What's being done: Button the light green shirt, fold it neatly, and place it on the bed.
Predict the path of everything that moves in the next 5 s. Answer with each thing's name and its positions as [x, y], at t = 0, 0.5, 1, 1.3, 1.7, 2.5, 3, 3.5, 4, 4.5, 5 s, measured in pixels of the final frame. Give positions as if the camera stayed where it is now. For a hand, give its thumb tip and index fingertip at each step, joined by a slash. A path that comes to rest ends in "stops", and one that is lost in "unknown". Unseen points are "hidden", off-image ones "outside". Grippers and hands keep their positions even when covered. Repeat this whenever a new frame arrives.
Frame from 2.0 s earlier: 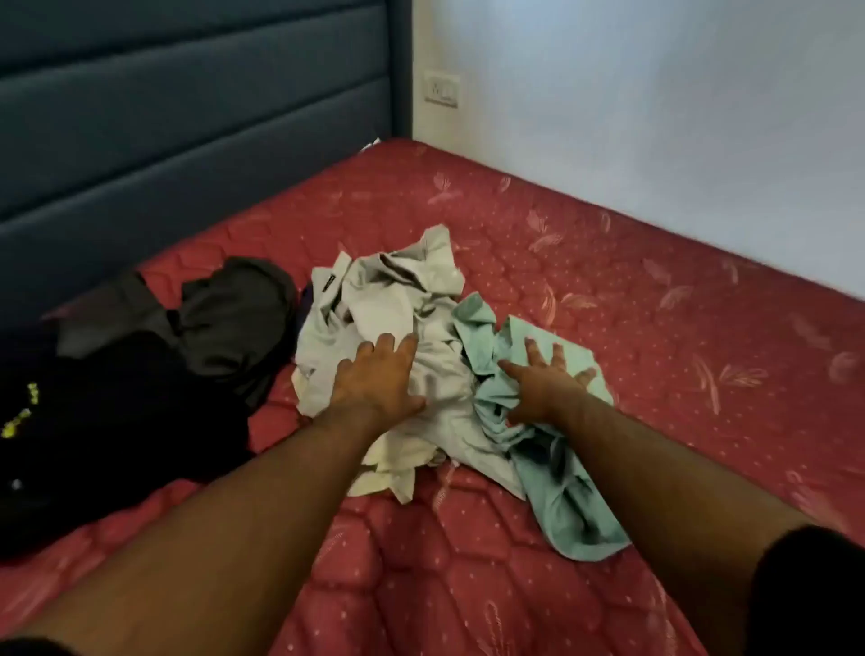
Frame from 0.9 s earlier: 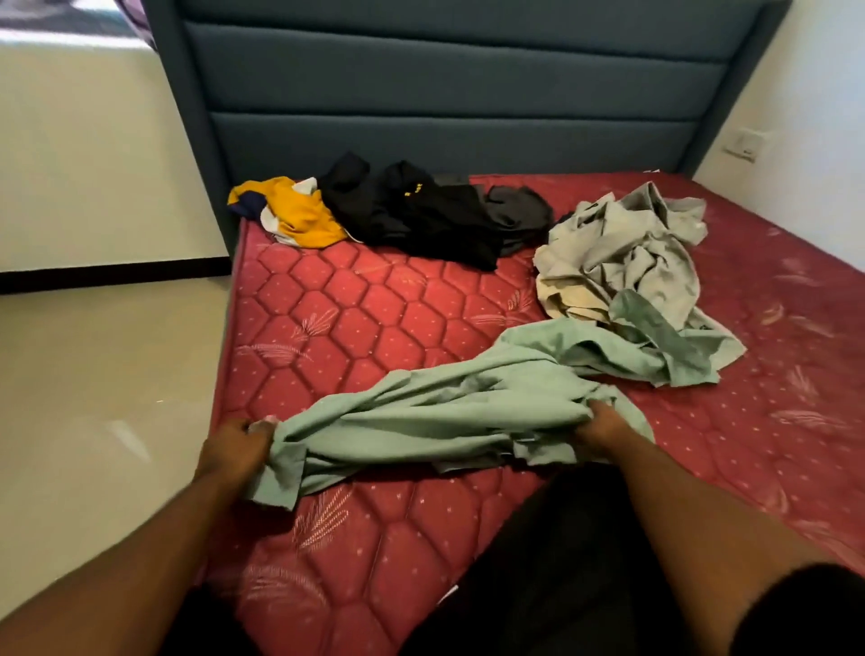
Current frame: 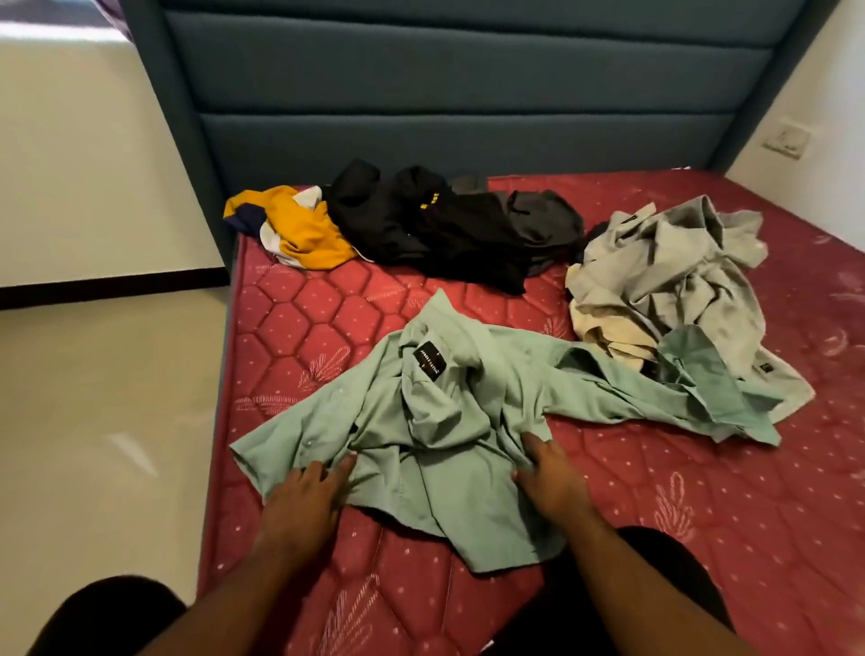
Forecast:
light green button-up shirt: [446, 426] [434, 464] [428, 466] [425, 472] [425, 376] [352, 407] hidden [355, 424] [373, 422] [365, 443] [367, 446]
left hand: [342, 507]/[354, 456] [347, 554]/[329, 496] [397, 378]/[389, 317] [426, 321]/[430, 267] [322, 25]/[283, 12] [64, 278]/[85, 191] unknown
right hand: [515, 474]/[519, 438] [479, 421]/[492, 407] [465, 330]/[458, 338] [427, 286]/[438, 281] [502, 9]/outside outside unknown

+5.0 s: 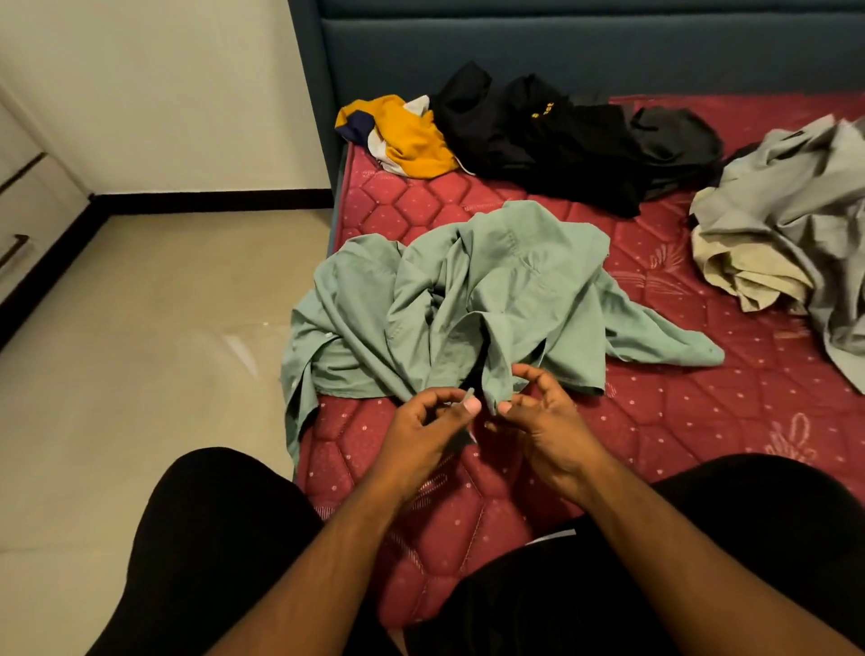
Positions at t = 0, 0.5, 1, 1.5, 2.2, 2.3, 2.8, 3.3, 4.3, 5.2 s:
left hand: [475, 404]/[472, 394] [474, 401]/[472, 400] [472, 400]/[478, 401] [474, 402]/[475, 404] [471, 393]/[474, 396] [471, 390]/[475, 399] [486, 401]/[483, 412] [485, 380]/[486, 381] [468, 382]/[442, 361] [474, 382]/[449, 362]
right hand: [492, 407]/[501, 370] [486, 403]/[499, 362] [483, 407]/[503, 366] [482, 411]/[511, 358] [489, 404]/[513, 382] [492, 404]/[515, 386] [486, 410]/[514, 381] [489, 391]/[524, 371] [485, 387]/[511, 388] [485, 392]/[501, 387]

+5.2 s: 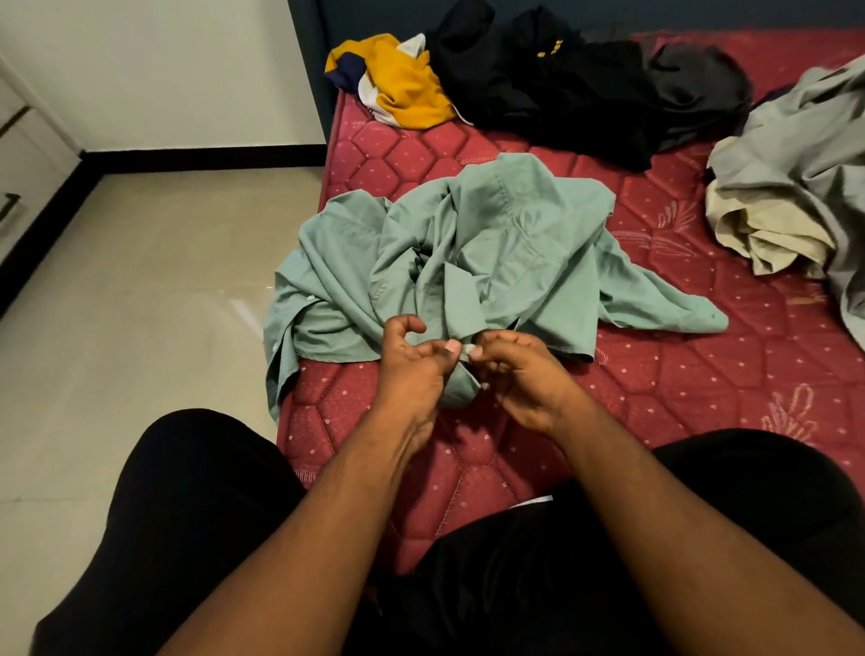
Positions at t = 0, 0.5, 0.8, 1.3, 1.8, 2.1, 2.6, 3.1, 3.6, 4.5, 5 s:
light green button-up shirt: [459, 268] [548, 249] [541, 46] [507, 299] [506, 303] [526, 304] [530, 333] stops
left hand: [454, 348]/[427, 326] [554, 71]/[557, 16] unknown
right hand: [463, 358]/[478, 353] [413, 294]/[427, 262] outside [614, 274]/[669, 271] [662, 219]/[637, 160] [390, 339]/[380, 336] [435, 427]/[422, 406] [410, 409]/[397, 402] [418, 402]/[403, 401] [423, 406]/[424, 398] [424, 401]/[428, 396]

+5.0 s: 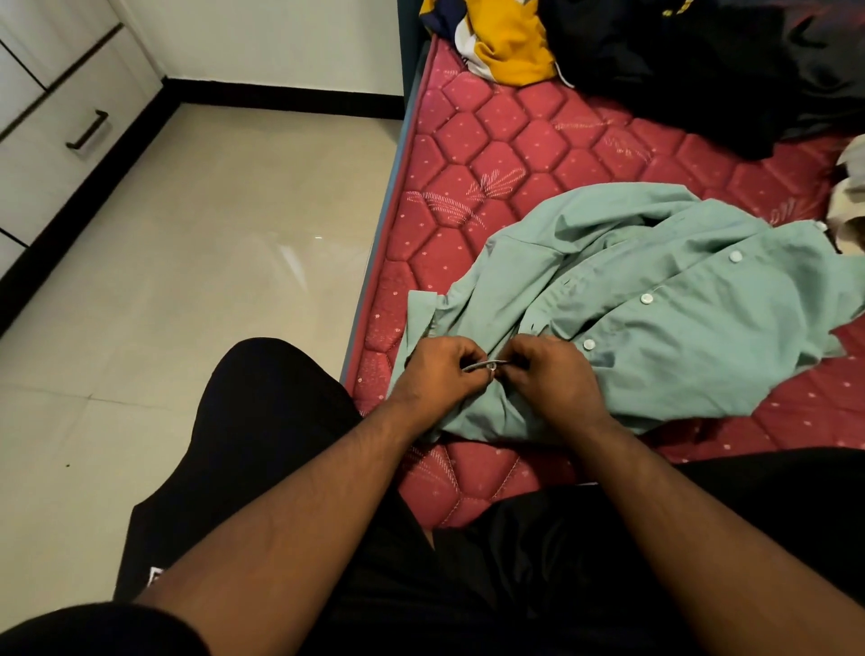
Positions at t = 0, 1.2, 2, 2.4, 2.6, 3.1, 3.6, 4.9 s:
left hand: [487, 370]/[488, 365] [486, 357]/[495, 324] [521, 339]/[502, 315] [500, 339]/[500, 325] [512, 350]/[507, 335] [506, 347]/[510, 344] [514, 350]/[517, 347] [521, 362]/[519, 355]
right hand: [499, 365]/[503, 360] [504, 343]/[518, 348] [540, 395]/[540, 388] [538, 363]/[534, 364] [543, 361]/[552, 371] [528, 385]/[520, 375] [539, 349]/[541, 356] [536, 359]/[547, 360]

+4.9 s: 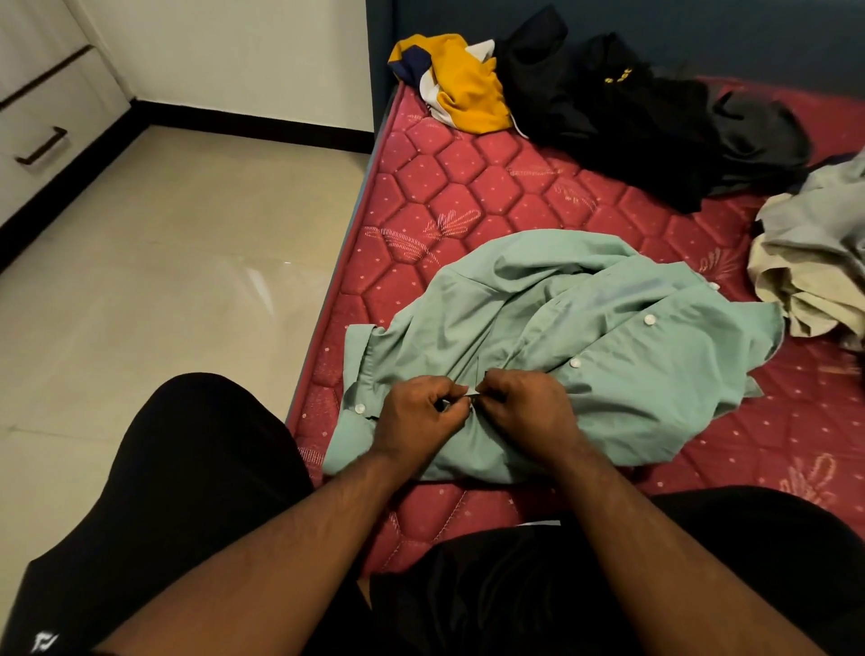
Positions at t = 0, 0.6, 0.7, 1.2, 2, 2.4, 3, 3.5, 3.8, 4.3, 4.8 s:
light green button-up shirt: [557, 352] [556, 352] [555, 343] [544, 352] [553, 342] [549, 343] [545, 343] [541, 340] [534, 353] [547, 352] [548, 357]
left hand: [465, 400]/[464, 393] [452, 386]/[453, 381] [429, 381]/[434, 375] [435, 390]/[433, 392] [506, 358]/[508, 353] [508, 372]/[511, 356] [507, 368]/[503, 374] [500, 365]/[499, 359] [474, 364]/[485, 354] [522, 344]/[528, 347] [538, 338]/[539, 340]
right hand: [480, 397]/[492, 398] [470, 384]/[479, 379] [503, 364]/[512, 361] [500, 409]/[505, 410] [523, 361]/[525, 371] [516, 367]/[518, 374] [520, 369]/[516, 368] [521, 368]/[514, 367] [554, 386]/[547, 387] [567, 395]/[544, 392] [574, 354]/[567, 357]

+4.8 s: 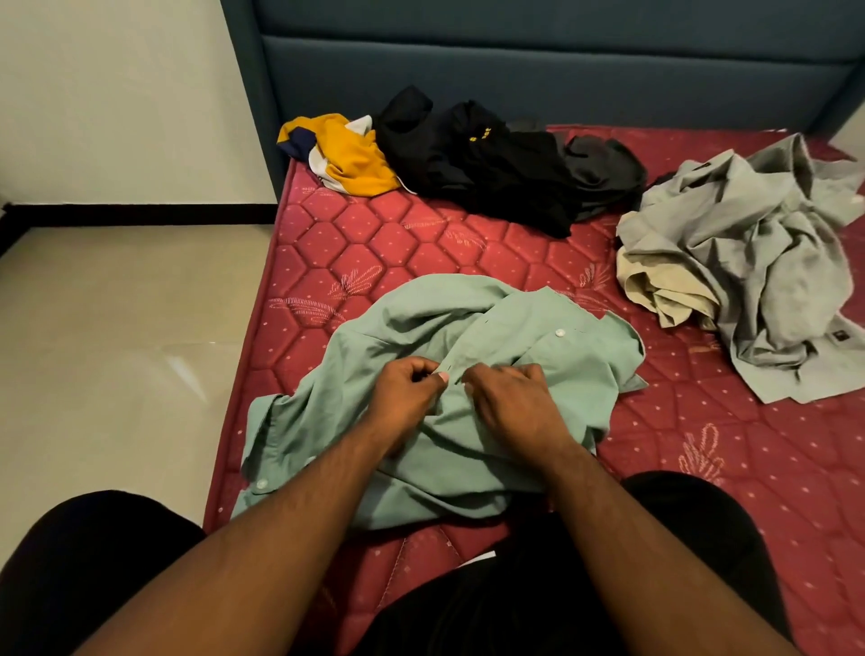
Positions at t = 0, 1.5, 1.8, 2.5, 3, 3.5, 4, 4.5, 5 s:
light green button-up shirt: [453, 392] [439, 392] [442, 393] [443, 392] [440, 387] [443, 399] [439, 403] [458, 397] [457, 399]
left hand: [442, 376]/[444, 377] [449, 402]/[447, 392] [435, 397]/[441, 395] [443, 395]/[447, 384] [447, 398]/[450, 384] [399, 403]/[405, 403] [417, 372]/[379, 389] [460, 358]/[457, 365] [458, 370]/[474, 356]
right hand: [471, 385]/[469, 388] [451, 392]/[450, 371] [458, 395]/[453, 388] [458, 394]/[451, 389] [454, 388]/[455, 389] [484, 403]/[480, 403] [464, 405]/[464, 404] [488, 372]/[481, 361] [481, 382]/[478, 383]

